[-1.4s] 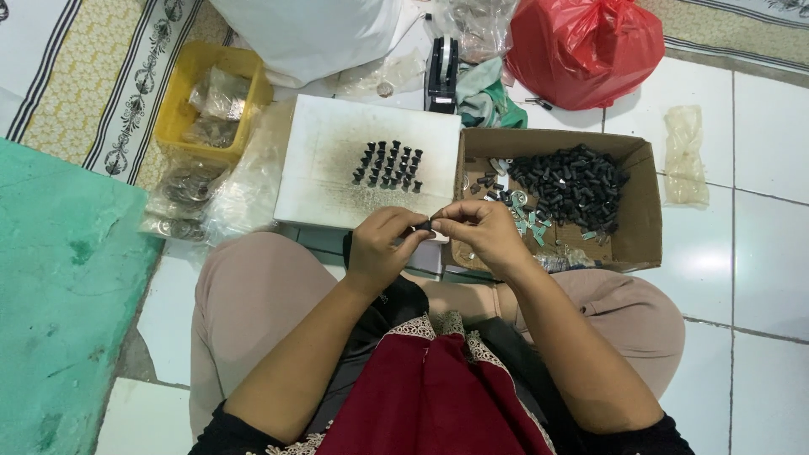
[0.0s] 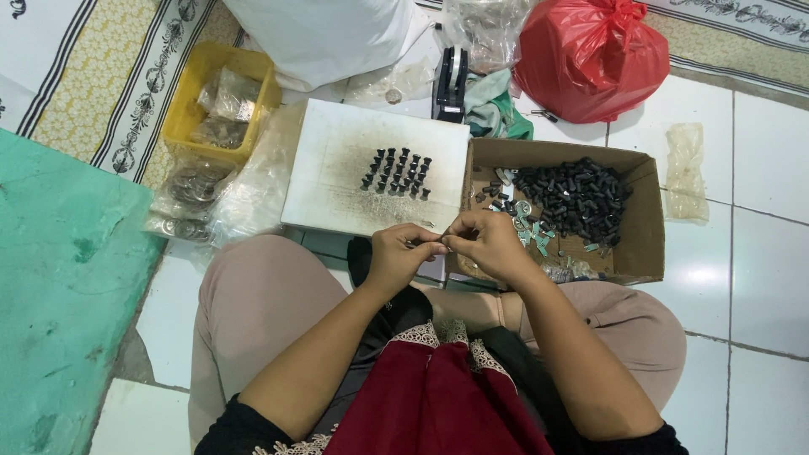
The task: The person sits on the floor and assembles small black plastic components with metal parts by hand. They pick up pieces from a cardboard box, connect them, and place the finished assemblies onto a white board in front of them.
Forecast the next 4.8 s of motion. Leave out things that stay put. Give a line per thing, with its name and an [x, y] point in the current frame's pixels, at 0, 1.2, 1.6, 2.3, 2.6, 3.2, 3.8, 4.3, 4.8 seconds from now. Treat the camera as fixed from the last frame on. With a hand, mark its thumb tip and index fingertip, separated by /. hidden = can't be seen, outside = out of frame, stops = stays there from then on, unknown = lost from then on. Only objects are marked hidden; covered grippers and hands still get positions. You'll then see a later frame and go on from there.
small black plastic component: [441, 239] [438, 195] [428, 191] stops
small black plastic component: hidden hidden hidden hidden hidden hidden [528, 226] [513, 215] [466, 235]
left hand: [444, 247]/[439, 235] [440, 233]/[439, 220] [437, 232]/[437, 220] [440, 238]/[445, 230] [457, 251]/[466, 247] [500, 241]/[506, 238] [502, 236]/[507, 231] [518, 221]/[510, 206] [465, 244]/[464, 231]
right hand: [448, 239]/[448, 238] [444, 194]/[450, 188] [437, 192]/[438, 187] [490, 203]/[487, 191] [563, 208]/[562, 200] [547, 226]/[544, 219] [532, 228]/[538, 224] [515, 222]/[514, 216] [470, 234]/[475, 227]

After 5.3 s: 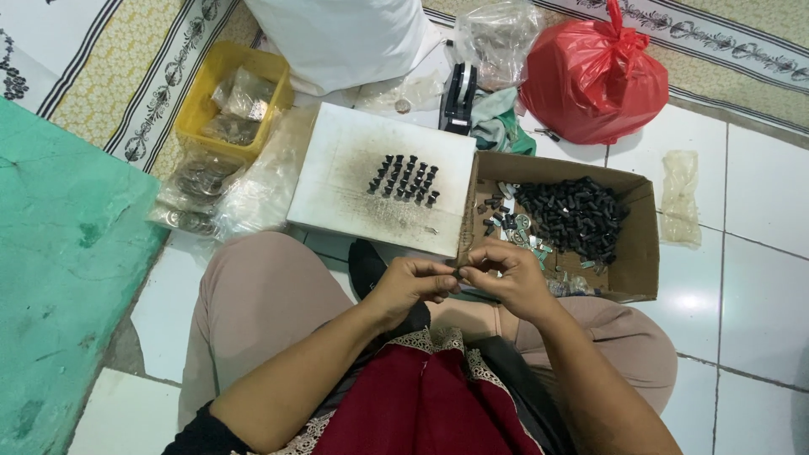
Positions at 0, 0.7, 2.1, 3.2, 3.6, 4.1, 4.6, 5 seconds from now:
small black plastic component: [458, 272] [456, 262] [445, 266] [446, 201] [436, 202] stops
left hand: [459, 280]/[458, 272] [451, 261]/[457, 261] [442, 265]/[446, 266] [436, 244]/[434, 235] [435, 245]/[434, 235] [435, 245]/[434, 237] [431, 247]/[432, 240] [431, 248]/[435, 243]
right hand: [461, 272]/[467, 269] [467, 256]/[469, 253] [450, 261]/[451, 260] [454, 203]/[457, 196] [446, 203]/[447, 196] [463, 207]/[459, 195] [544, 236]/[542, 223] [522, 239]/[520, 228]

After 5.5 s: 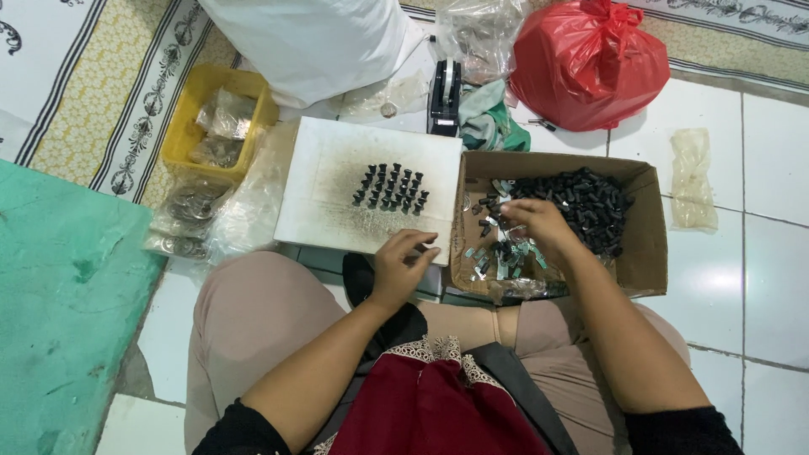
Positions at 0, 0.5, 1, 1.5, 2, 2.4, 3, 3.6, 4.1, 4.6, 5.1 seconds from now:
small black plastic component: hidden [463, 253] [492, 248] [499, 246] [496, 243] [493, 240] [483, 216] [449, 244] [440, 251] [440, 261] [436, 248]
left hand: [437, 247]/[436, 235] [461, 255]/[465, 245] [490, 257]/[484, 250] [500, 251]/[494, 245] [494, 251]/[490, 241] [491, 250]/[490, 231] [485, 229]/[477, 217] [439, 255]/[438, 243] [429, 260]/[427, 248] [430, 266]/[430, 257] [427, 256]/[424, 246]
right hand: [504, 208]/[502, 207] [469, 257]/[464, 258] [535, 207]/[532, 199] [534, 205]/[533, 208] [535, 213]/[535, 206] [519, 217]/[520, 213] [486, 219]/[489, 214] [445, 251]/[453, 244] [437, 253]/[443, 248] [432, 266]/[445, 261] [434, 252]/[439, 248]

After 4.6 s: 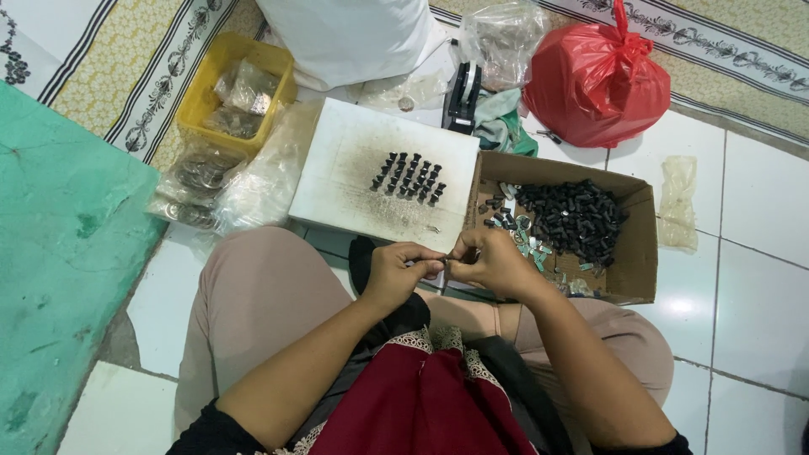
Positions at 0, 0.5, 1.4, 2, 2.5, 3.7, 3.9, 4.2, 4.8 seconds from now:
small black plastic component: [446, 260] [442, 247] [438, 241] [452, 187] [443, 189] [440, 182] stops
left hand: [441, 264]/[441, 256] [438, 254]/[434, 244] [435, 246]/[433, 235] [439, 243]/[438, 235] [439, 245]/[437, 237] [511, 250]/[522, 246] [503, 242]/[511, 236] [497, 247]/[502, 238] [506, 217]/[508, 207]
right hand: [444, 264]/[456, 260] [445, 251]/[449, 247] [438, 246]/[442, 237] [460, 188]/[462, 182] [453, 192]/[453, 183] [556, 234]/[548, 223] [532, 227]/[526, 221] [525, 232]/[524, 227] [506, 221]/[505, 214]

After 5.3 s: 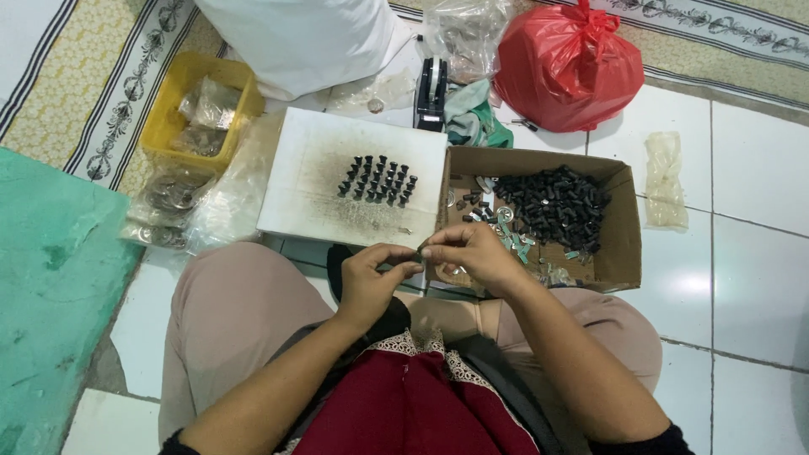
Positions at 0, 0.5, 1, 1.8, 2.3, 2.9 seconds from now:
small black plastic component: [420, 254] [412, 255] [418, 253] [418, 259] [418, 248] [439, 182]
left hand: [416, 262]/[413, 251] [405, 259]/[407, 251] [409, 260]/[410, 251] [414, 266]/[414, 257] [414, 251]/[416, 241] [427, 250]/[425, 238]
right hand: [422, 255]/[423, 248] [414, 256]/[418, 251] [422, 247]/[424, 247] [422, 262]/[422, 258] [421, 251]/[426, 241] [447, 181]/[452, 178]

